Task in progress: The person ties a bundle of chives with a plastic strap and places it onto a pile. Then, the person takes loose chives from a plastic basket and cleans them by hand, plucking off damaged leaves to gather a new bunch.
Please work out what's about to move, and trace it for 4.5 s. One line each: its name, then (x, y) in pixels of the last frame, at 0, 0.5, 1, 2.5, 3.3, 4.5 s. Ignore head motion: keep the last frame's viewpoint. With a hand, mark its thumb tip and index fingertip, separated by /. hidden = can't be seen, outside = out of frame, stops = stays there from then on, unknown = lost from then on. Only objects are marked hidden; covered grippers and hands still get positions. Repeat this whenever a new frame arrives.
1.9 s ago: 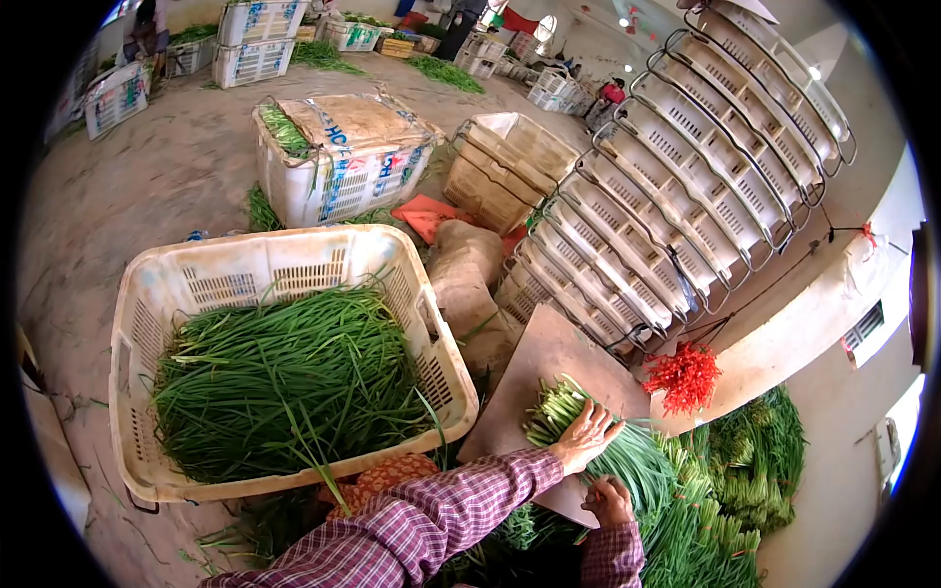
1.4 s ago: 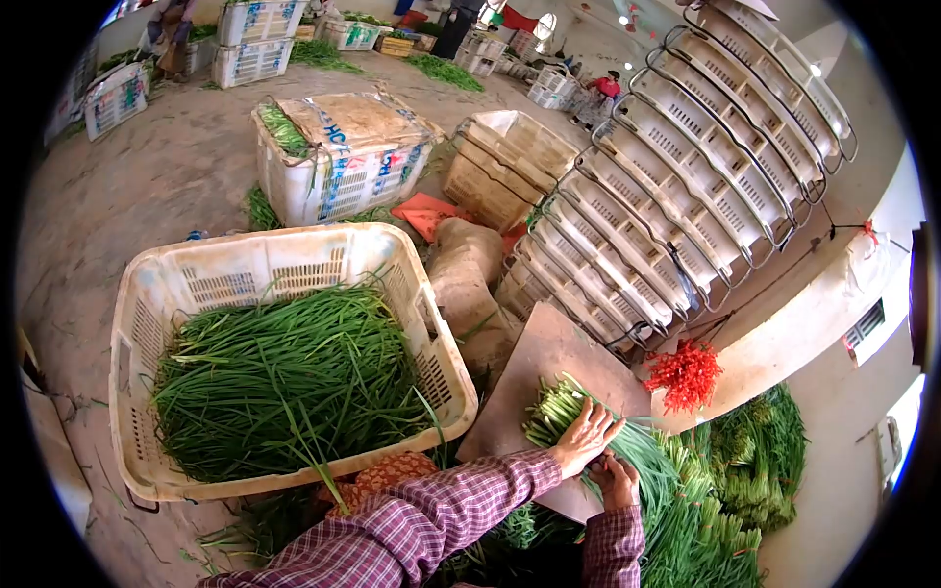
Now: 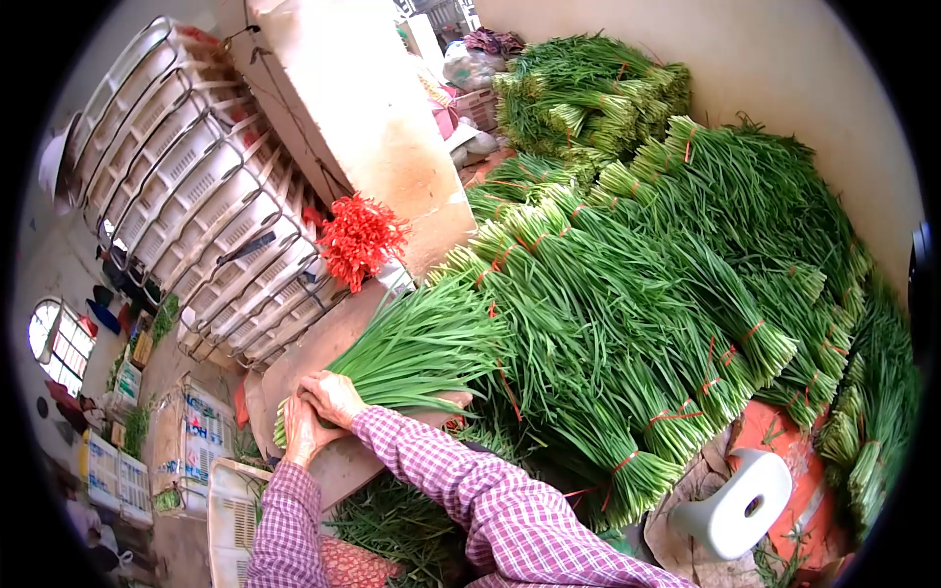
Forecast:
bundle of green chives: (400, 357) (387, 365) (349, 381) (365, 377) (350, 390) (329, 444)
red plastic strap: hidden hidden (319, 420) (338, 424) (326, 430) (299, 464)
left hand: (347, 435)/(316, 389) (347, 430)/(315, 398) (266, 362)/(270, 358) (323, 384)/(317, 383) (315, 387)/(317, 383) (296, 462)/(292, 457)
right hand: (305, 397)/(305, 391) (309, 392)/(304, 384) (310, 400)/(313, 397) (311, 413)/(313, 408) (295, 419)/(297, 412) (304, 473)/(296, 460)

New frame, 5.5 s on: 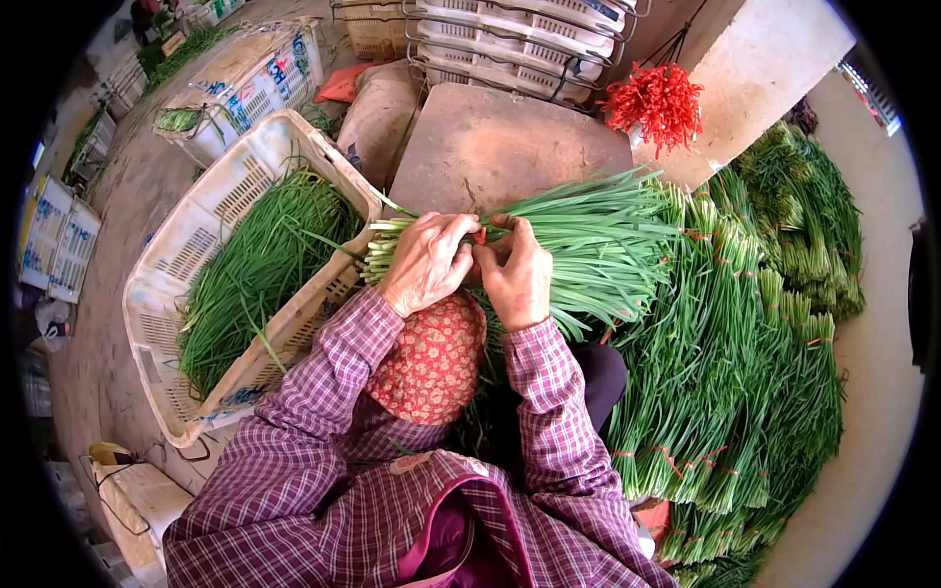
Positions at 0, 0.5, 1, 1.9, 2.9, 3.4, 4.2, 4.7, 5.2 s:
bundle of green chives: (544, 247) (535, 246) (538, 245) (537, 244) (508, 237) (507, 235) (506, 224) (535, 233) (540, 358)
red plastic strap: (479, 237) (477, 235) hidden hidden (469, 230) (469, 227) (469, 219) (530, 214) (508, 409)
left hand: (467, 246)/(470, 225) (470, 278)/(473, 224) (471, 278)/(473, 221) (468, 277)/(471, 222) (389, 210)/(389, 211) (339, 199)/(361, 171) (189, 282)/(192, 288) (286, 272)/(326, 278) (525, 287)/(565, 281)
right hand: (484, 246)/(497, 223) (477, 249)/(486, 241) (473, 243)/(482, 238) (468, 255)/(472, 246) (473, 265)/(482, 253) (478, 256)/(483, 247) (474, 186)/(481, 185) (547, 184)/(549, 193) (538, 426)/(552, 421)

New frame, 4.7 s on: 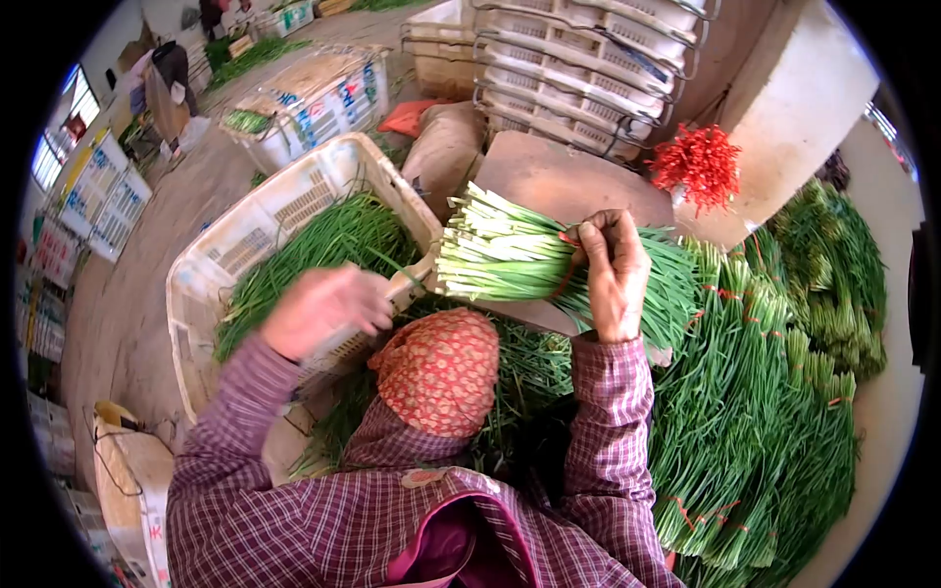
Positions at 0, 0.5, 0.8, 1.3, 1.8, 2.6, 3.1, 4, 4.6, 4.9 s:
bundle of green chives: (573, 268) (567, 378) (598, 184) (586, 152) (577, 142) (639, 189) (616, 277) (621, 281) (630, 278) (614, 284)
red plastic strap: (570, 250) (534, 406) (585, 319) (572, 250) (559, 240) (592, 213) (580, 268) (582, 268) (594, 258) (570, 257)
left hand: (351, 271)/(384, 284) (561, 318)/(597, 319) (570, 125)/(581, 123) (526, 209)/(533, 152) (579, 227)/(572, 180) (661, 164)/(651, 173) (530, 250)/(534, 243) (385, 337)/(405, 302) (536, 288)/(580, 228) (524, 303)/(558, 227)
right hand: (587, 225)/(588, 233) (559, 424)/(572, 422) (656, 307)/(652, 309) (615, 238)/(612, 239) (605, 218)/(604, 224) (642, 229)/(638, 232) (598, 276)/(595, 283) (598, 271)/(596, 277) (605, 211)/(603, 216) (586, 219)/(584, 223)

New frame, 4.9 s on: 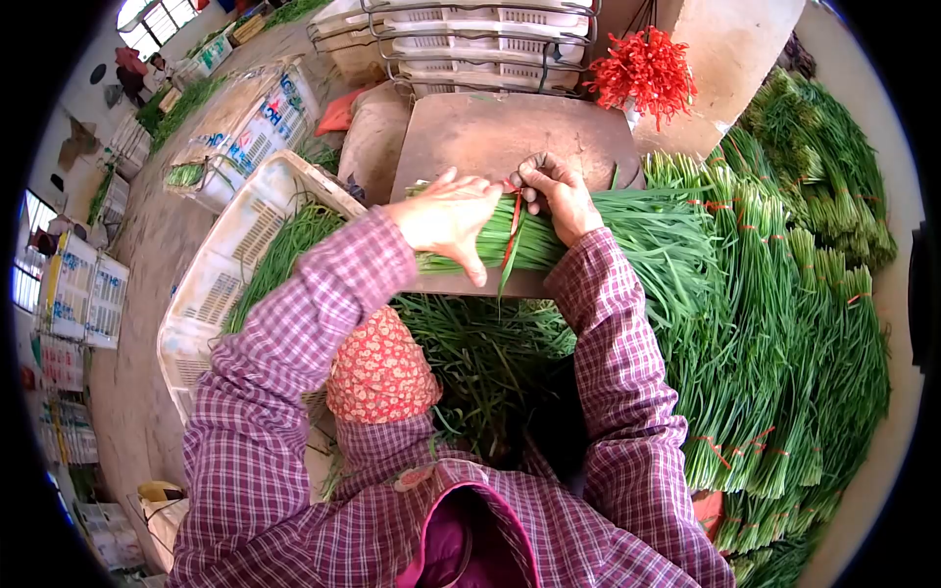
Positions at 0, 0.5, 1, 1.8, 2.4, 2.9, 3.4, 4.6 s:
bundle of green chives: (573, 232) (577, 228) (526, 233) (505, 230) (526, 231) (564, 243) (593, 259) (477, 254)
red plastic strap: (516, 215) hidden hidden hidden hidden (495, 241) (533, 276) (433, 383)
left hand: (475, 281)/(494, 185) (486, 261)/(488, 211) (491, 246)/(484, 210) (503, 218)/(496, 203) (496, 242)/(488, 211) (506, 255)/(505, 203) (521, 279)/(557, 192) (430, 344)/(444, 308)
right hand: (522, 168)/(522, 173) (492, 170)/(500, 169) (500, 178)/(504, 182) (477, 222)/(486, 219) (495, 208)/(507, 222) (489, 280)/(491, 280) (480, 345)/(489, 337) (652, 284)/(657, 271)

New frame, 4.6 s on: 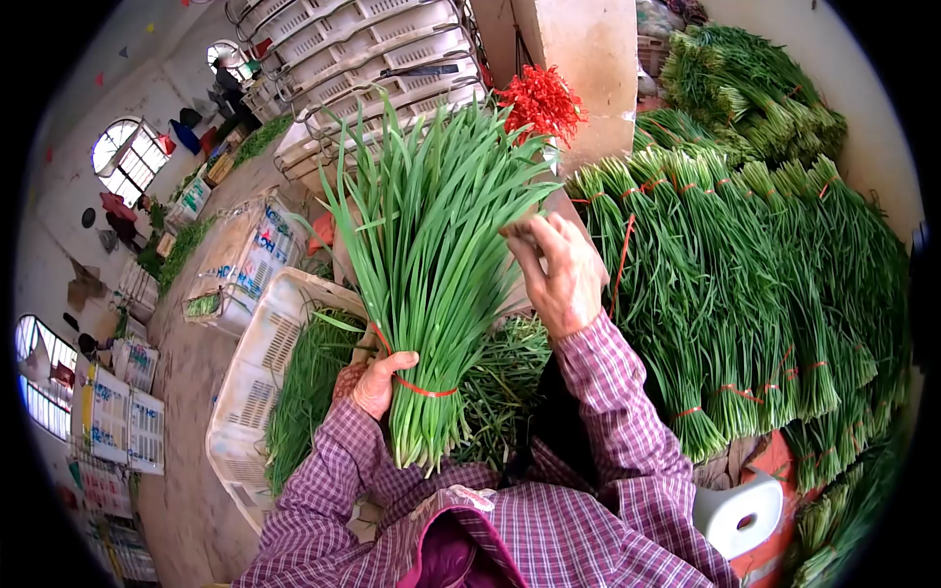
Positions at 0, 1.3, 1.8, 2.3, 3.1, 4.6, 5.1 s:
bundle of green chives: (429, 287) (468, 305) (476, 294) (473, 295) (366, 255) (724, 366) (724, 366)
red plastic strap: (426, 391) (440, 416) (445, 420) (447, 418) (413, 335) (731, 392) (731, 392)
left hand: (412, 357)/(422, 336) (438, 397)/(445, 356) (441, 399)/(450, 358) (443, 398)/(453, 368) (376, 316)/(396, 290) (409, 273)/(418, 270) (515, 369)/(511, 340)
right hand: (514, 242)/(517, 234) (484, 172)/(510, 145) (549, 87)/(546, 90) (456, 154)/(476, 137) (441, 346)/(483, 257) (763, 347)/(767, 336) (578, 341)/(574, 340)

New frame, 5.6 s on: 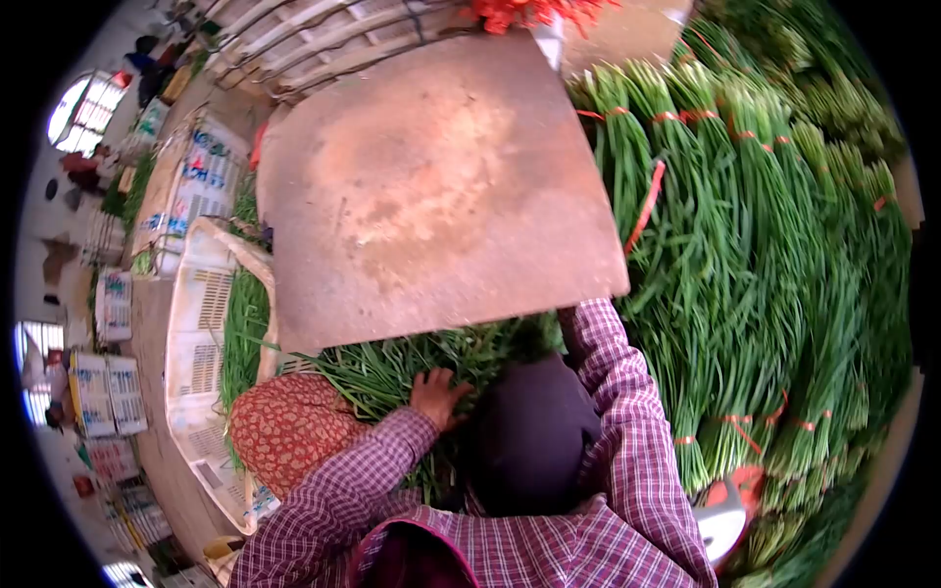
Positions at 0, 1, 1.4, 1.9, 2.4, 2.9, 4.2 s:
red plastic strap: (644, 210) (644, 210) (675, 227) (465, 231) (326, 201) (326, 201) hidden
cream plastic basket of loose chives: (221, 353) (221, 353) (221, 353) (221, 353) (224, 402) (235, 413) (221, 432)
single chive stalk with pale stem: hidden hidden hidden hidden (206, 480) (151, 448) (187, 420)
left hand: (463, 421)/(466, 387) (462, 401)/(463, 368) (451, 427)/(454, 380) (332, 494)/(321, 468) (220, 503)/(204, 502) (221, 491)/(204, 492) (218, 493)/(201, 490)
right hand: (550, 254)/(551, 249) (599, 249)/(593, 235) (678, 317)/(683, 286) (396, 200)/(413, 167) (212, 441)/(179, 439) (159, 438)/(160, 432) (193, 420)/(193, 409)

